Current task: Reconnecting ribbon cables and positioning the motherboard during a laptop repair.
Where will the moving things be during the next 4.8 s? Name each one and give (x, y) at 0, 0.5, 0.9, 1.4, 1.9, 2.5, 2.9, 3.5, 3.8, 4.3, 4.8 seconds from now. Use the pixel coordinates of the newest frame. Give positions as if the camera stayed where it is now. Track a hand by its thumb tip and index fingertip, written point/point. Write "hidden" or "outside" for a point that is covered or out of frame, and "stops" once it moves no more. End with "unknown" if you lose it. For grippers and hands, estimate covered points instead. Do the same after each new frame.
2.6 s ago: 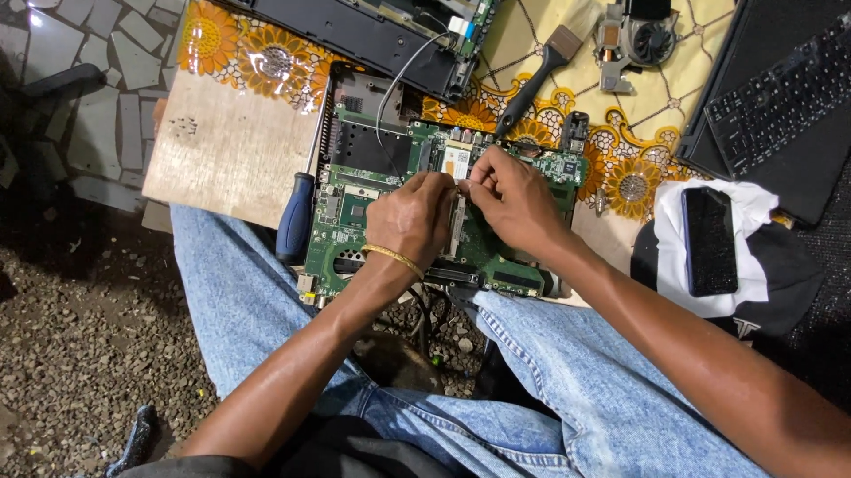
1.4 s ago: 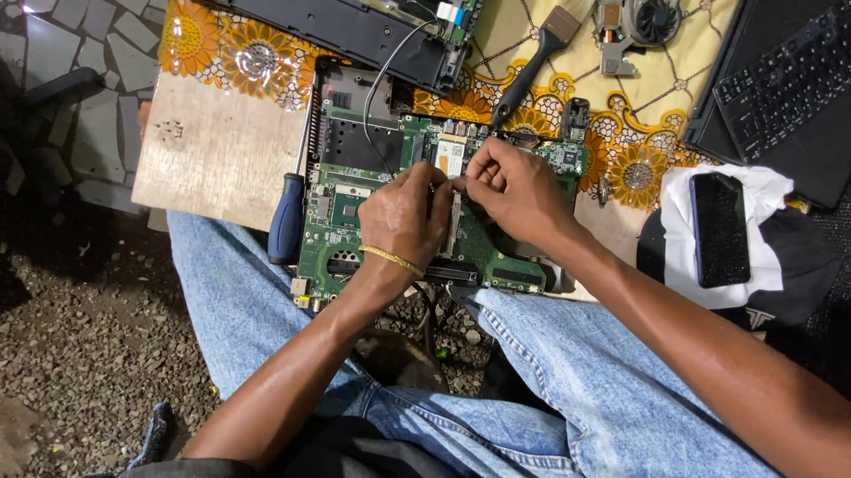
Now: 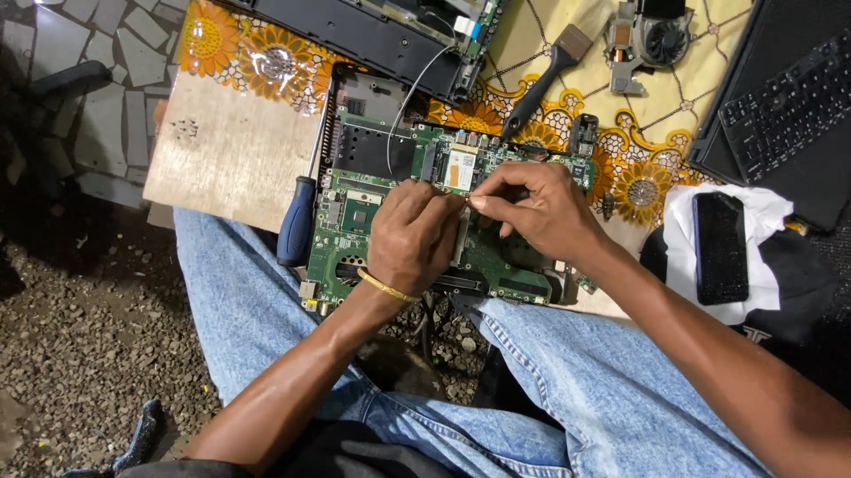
thin grey and black antenna cable: (391, 130) (373, 130) (376, 129) (377, 128) (376, 128) (374, 126) stops
left hand: (457, 199)/(464, 205) (442, 194)/(443, 192) (449, 195)/(449, 197) (451, 193)/(449, 200) (455, 193)/(455, 196) (459, 190)/(453, 195) stops
right hand: (482, 203)/(477, 203) (484, 177)/(478, 168) (484, 190)/(481, 175) (486, 190)/(481, 175) (472, 192)/(480, 178) (464, 188)/(477, 173) (479, 185)/(479, 173) (477, 184)/(478, 171) stops

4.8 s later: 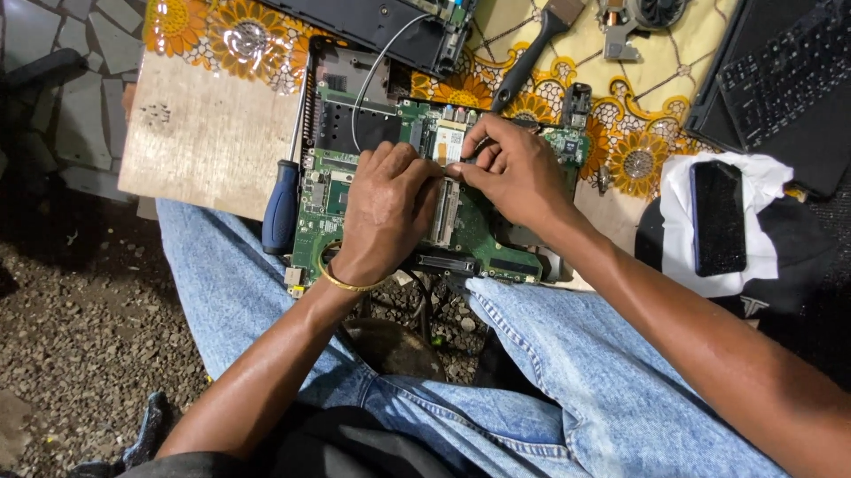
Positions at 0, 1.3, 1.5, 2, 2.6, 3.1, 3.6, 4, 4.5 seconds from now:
green laptop motherboard: (437, 197) (437, 197) (437, 197) (437, 197) (431, 203) (416, 227) (398, 212) (417, 146) (432, 204)
thin grey and black antenna cable: (355, 108) (360, 107) (362, 100) (269, 77) stops
left hand: (439, 179)/(438, 180) (425, 179)/(428, 167) (354, 171)/(353, 151) (346, 321)/(327, 250) (327, 300)/(336, 264) (301, 303)/(266, 244) (272, 211)/(234, 171) (243, 23)/(226, 30) (290, 116)/(277, 77)
right hand: (463, 171)/(468, 156) (462, 169)/(469, 155) (466, 167)/(473, 153) (508, 229)/(509, 132) (494, 291)/(480, 143) (514, 309)/(483, 159) (632, 210)/(535, 184) (663, 135)/(571, 136) (597, 153)/(572, 183)

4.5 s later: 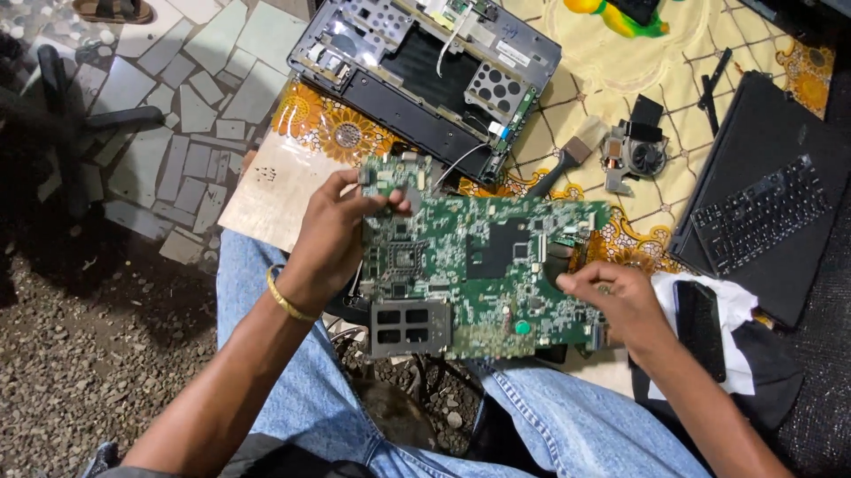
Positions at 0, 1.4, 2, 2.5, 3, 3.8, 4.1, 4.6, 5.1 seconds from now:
green laptop motherboard: (476, 266) (464, 268) (493, 249) (528, 200) (494, 224) (461, 271) (466, 267) (481, 260) (481, 257)
thin grey and black antenna cable: (449, 166) (449, 166) (449, 166) hidden hidden (509, 182) (512, 183) (506, 181) (501, 181)
left hand: (389, 182)/(379, 154) (371, 266)/(355, 227) (352, 245)/(360, 217) (371, 187)/(376, 174) (367, 214)/(376, 175) (354, 255)/(356, 232) (372, 255)/(373, 227) (396, 264)/(378, 226) (416, 309)/(393, 263)
right hand: (600, 248)/(577, 269) (534, 305)/(536, 312) (559, 308)/(555, 271) (537, 285)/(528, 263) (552, 235)/(530, 235) (572, 164)/(513, 189) (523, 214)/(514, 206) (507, 209)/(523, 206) (507, 204)/(523, 203)

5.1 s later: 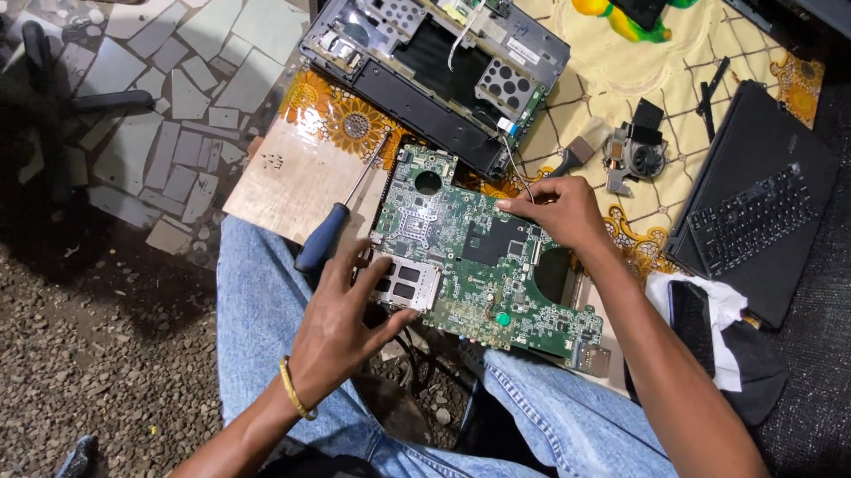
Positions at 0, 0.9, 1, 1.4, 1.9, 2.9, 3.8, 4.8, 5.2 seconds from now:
green laptop motherboard: (479, 258) (474, 253) (475, 252) (470, 251) (484, 250) (484, 245) (481, 240) (482, 245) (475, 250)
left hand: (414, 307)/(392, 260) (334, 239)/(326, 206) (335, 240)/(326, 206) (338, 241)/(330, 208) (338, 243)/(332, 212) (338, 246)/(342, 226) stops

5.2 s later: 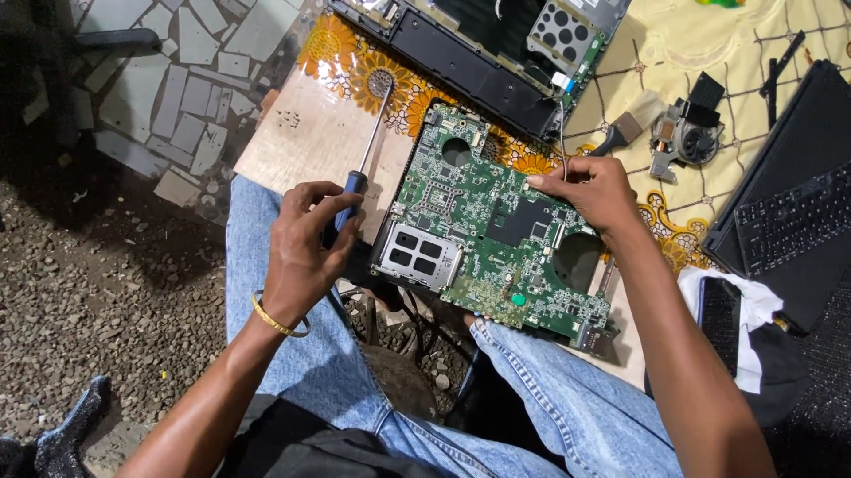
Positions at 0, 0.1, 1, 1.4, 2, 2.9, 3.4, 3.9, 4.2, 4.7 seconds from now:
blue-handled screwdriver: (356, 178) (357, 178) (373, 182) stops
left hand: (357, 220)/(361, 199) (356, 221)/(361, 199) (439, 304)/(463, 248) (423, 278)/(462, 271) (433, 296)/(456, 273) (439, 302)/(462, 264) (432, 296)/(437, 239) (431, 291)/(433, 239) (429, 291)/(433, 244) (426, 286)/(437, 261)
right hand: (533, 181)/(547, 183) (534, 180)/(547, 181) (528, 185)/(565, 180) (525, 186)/(561, 175) (550, 260)/(567, 257) (548, 262)/(545, 296) (549, 263)/(553, 301) (542, 260)/(546, 299) (540, 255)/(544, 296) (538, 258)/(539, 291)

